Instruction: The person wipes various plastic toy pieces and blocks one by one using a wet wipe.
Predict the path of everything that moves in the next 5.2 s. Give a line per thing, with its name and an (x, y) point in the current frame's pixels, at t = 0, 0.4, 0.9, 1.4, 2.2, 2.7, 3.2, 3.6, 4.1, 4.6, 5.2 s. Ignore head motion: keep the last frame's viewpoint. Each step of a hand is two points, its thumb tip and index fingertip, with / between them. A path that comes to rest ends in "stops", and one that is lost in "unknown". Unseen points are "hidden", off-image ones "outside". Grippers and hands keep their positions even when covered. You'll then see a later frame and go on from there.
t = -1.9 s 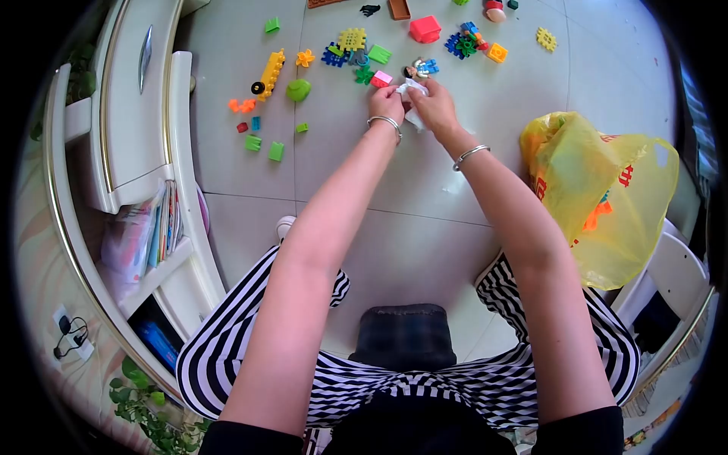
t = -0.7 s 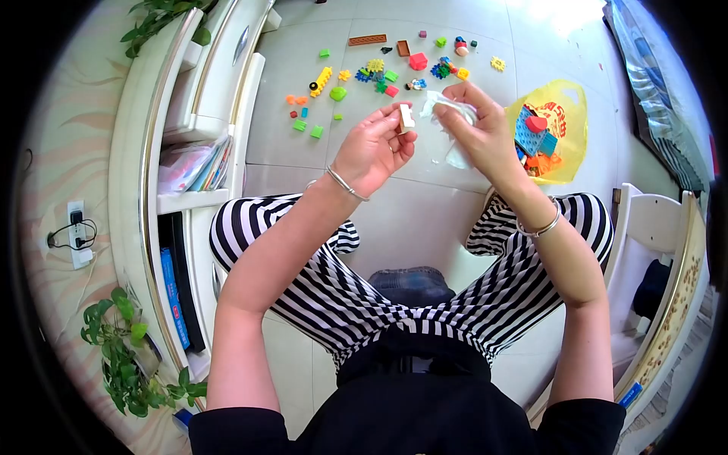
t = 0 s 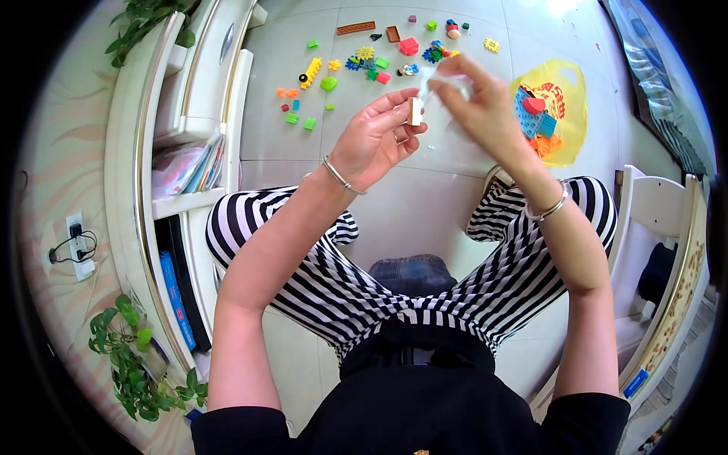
white wet wipe: (438, 82) (462, 85) (443, 101) (442, 102) (434, 98) (439, 98) (439, 94) (433, 99) (397, 100) (344, 115) (365, 102)
small white block: (416, 110) (422, 110) (407, 108) (417, 109) (415, 111) (403, 101) (412, 108) (399, 104) (374, 105) (324, 126) (342, 128)
left hand: (406, 104)/(417, 96) (410, 112)/(421, 102) (411, 116)/(410, 92) (405, 110)/(409, 95) (402, 103)/(415, 91) (394, 102)/(406, 83) (399, 107)/(410, 92) (388, 99)/(395, 89) (364, 100)/(366, 91) (312, 121)/(320, 110) (333, 126)/(342, 117)
right hand: (437, 85)/(444, 75) (450, 77)/(452, 78) (433, 103)/(439, 91) (435, 96)/(439, 82) (425, 98)/(431, 86) (429, 102)/(432, 90) (428, 96)/(429, 85) (425, 99)/(428, 86) (388, 102)/(388, 89) (334, 118)/(335, 109) (354, 106)/(356, 94)

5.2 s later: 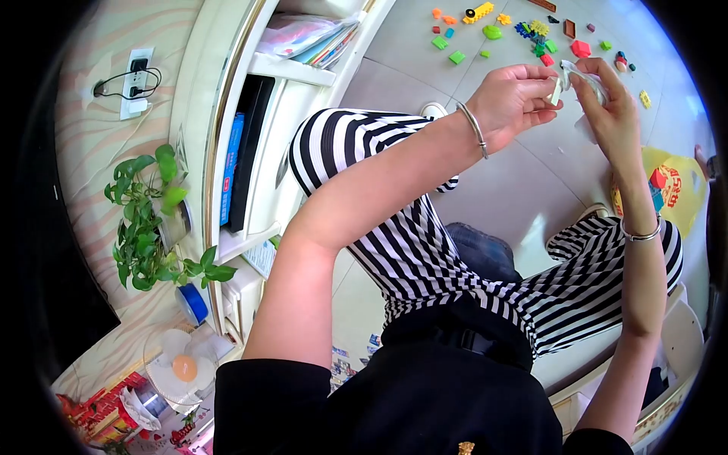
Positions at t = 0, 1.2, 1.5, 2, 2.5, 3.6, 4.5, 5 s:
white wet wipe: (586, 85) (606, 97) (612, 100) (622, 100) (621, 123) (675, 197) (551, 72) (544, 73)
small white block: (555, 91) (582, 77) (583, 86) (596, 109) (599, 116) hidden hidden hidden
left hand: (553, 84)/(555, 80) (575, 67)/(578, 69) (573, 72)/(582, 73) (594, 101)/(596, 85) (597, 103)/(605, 97) (670, 196)/(678, 199) (539, 71)/(540, 70) (532, 54)/(539, 62)
right hand: (576, 81)/(579, 72) (604, 99)/(608, 94) (609, 102)/(614, 98) (621, 97)/(622, 88) (619, 123)/(620, 115) (679, 201)/(677, 196) (551, 70)/(552, 70) (542, 63)/(541, 62)

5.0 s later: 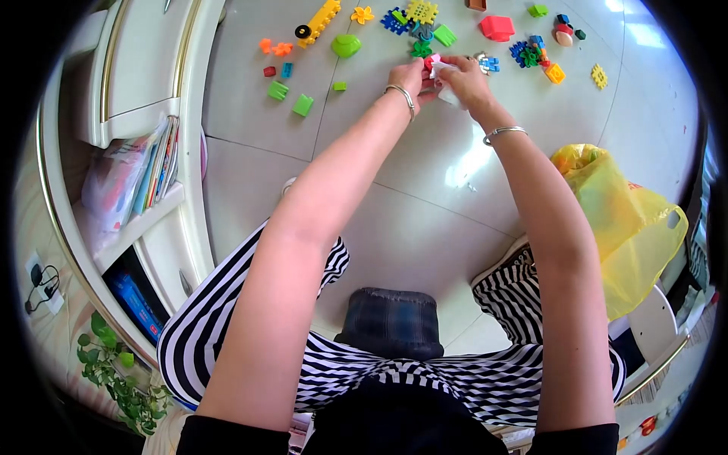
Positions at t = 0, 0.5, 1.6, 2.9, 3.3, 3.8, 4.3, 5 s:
white wet wipe: (445, 82) (469, 119) (451, 397) (483, 384) (472, 439) (536, 441) (502, 427) (515, 414)
red building block: (431, 63) (440, 95) (427, 388) (413, 373) (431, 388) (447, 423) (442, 413) (448, 387)
left hand: (421, 58)/(435, 64) (427, 85)/(438, 82) (421, 410)/(437, 363) (427, 404)/(443, 364) (445, 414)/(472, 381) (446, 450)/(495, 422) (430, 427)/(464, 417) (429, 414)/(444, 385)
right hand: (439, 69)/(438, 62) (457, 105)/(453, 92) (435, 405)/(451, 385) (468, 390)/(484, 371) (465, 441)/(479, 438) (523, 445)/(545, 438) (487, 431)/(510, 424) (500, 415)/(515, 412)

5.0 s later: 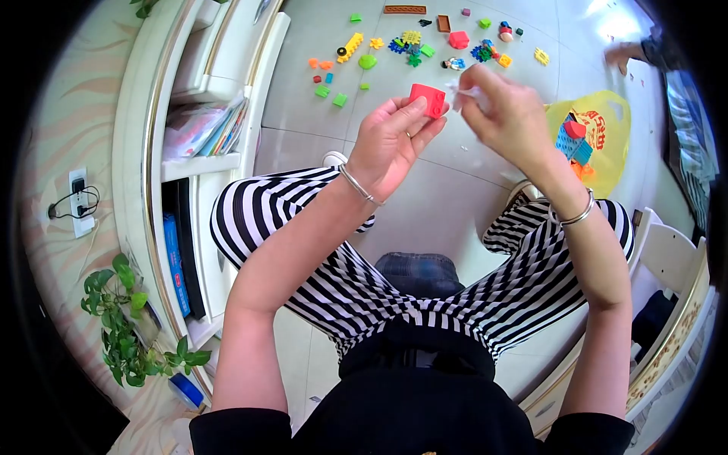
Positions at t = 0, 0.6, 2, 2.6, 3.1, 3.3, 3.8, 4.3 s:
white wet wipe: (468, 96) (463, 117) (444, 110) (504, 121) (597, 142) (620, 150) (613, 173) (555, 131)
red building block: (428, 101) (436, 129) (414, 116) (468, 131) (576, 150) (603, 155) (607, 152) hidden
left hand: (418, 98)/(425, 98) (422, 106)/(445, 110) (396, 90)/(442, 100) (469, 122)/(482, 119) (584, 163)/(583, 157) (609, 162)/(611, 157) (616, 167)/(613, 140) (552, 127)/(561, 117)
right hand: (461, 102)/(463, 90) (449, 114)/(450, 100) (445, 111)/(445, 97) (499, 120)/(499, 112) (602, 142)/(596, 135) (623, 151)/(616, 145) (622, 157)/(614, 150) (559, 113)/(551, 111)

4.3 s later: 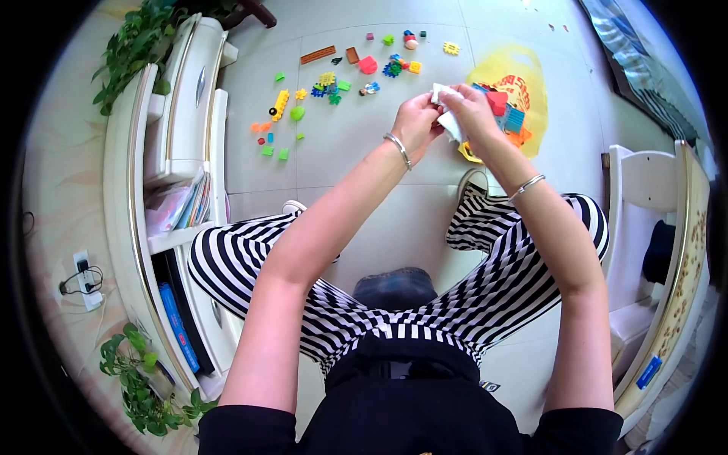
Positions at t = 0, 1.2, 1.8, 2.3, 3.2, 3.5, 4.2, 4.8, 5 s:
white wet wipe: (447, 111) (372, 100) (348, 102) (343, 108) (335, 89) (332, 78) (319, 119) (320, 111) (315, 104)
toy figure with black hair and blue legs: (370, 89) (367, 101) (333, 102) (322, 121) (323, 117) (311, 114) (304, 111) (305, 109) (300, 106)
left hand: (441, 109)/(451, 96) (365, 102)/(371, 101) (335, 103)/(348, 97) (314, 119)/(330, 112) (307, 107)/(328, 100) (293, 101)/(323, 108) (287, 101)/(318, 109) (290, 101)/(308, 98) (289, 101)/(302, 94)
right hand: (442, 94)/(438, 96) (370, 98)/(374, 94) (349, 105)/(353, 96) (344, 113)/(343, 101) (330, 94)/(330, 81) (329, 85)/(330, 75) (322, 117)/(320, 110) (321, 111)/(318, 100) (317, 108)/(314, 99)

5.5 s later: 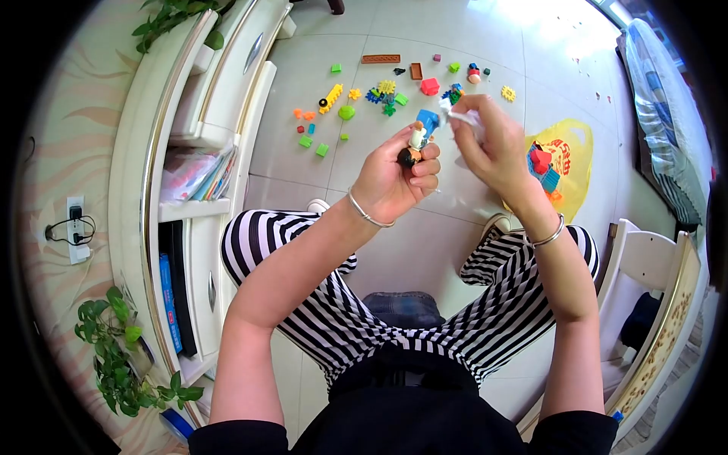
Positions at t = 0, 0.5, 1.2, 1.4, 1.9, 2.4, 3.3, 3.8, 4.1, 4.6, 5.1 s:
white wet wipe: (462, 117) (454, 128) (442, 142) (451, 125) (447, 142) (485, 156) (552, 187) (412, 150) (349, 150) (335, 146) (369, 133)
toy figure with black hair and blue legs: (417, 139) (426, 139) (415, 143) (425, 143) (420, 144) (452, 156) hidden hidden hidden hidden hidden
left hand: (411, 128)/(423, 130) (429, 142)/(426, 123) (437, 155)/(424, 135) (436, 156)/(430, 134) (424, 145)/(425, 129) (454, 158)/(461, 146) (558, 175)/(555, 173) (403, 150)/(404, 148) (339, 149)/(338, 150) (331, 153)/(322, 142) (365, 134)/(369, 128)
right hand: (455, 124)/(459, 112) (454, 127)/(456, 118) (437, 145)/(442, 133) (445, 131)/(448, 120) (442, 137)/(447, 132) (475, 149)/(474, 146) (558, 171)/(550, 170) (414, 156)/(420, 147) (348, 147)/(352, 147) (335, 142)/(340, 144) (368, 130)/(372, 128)

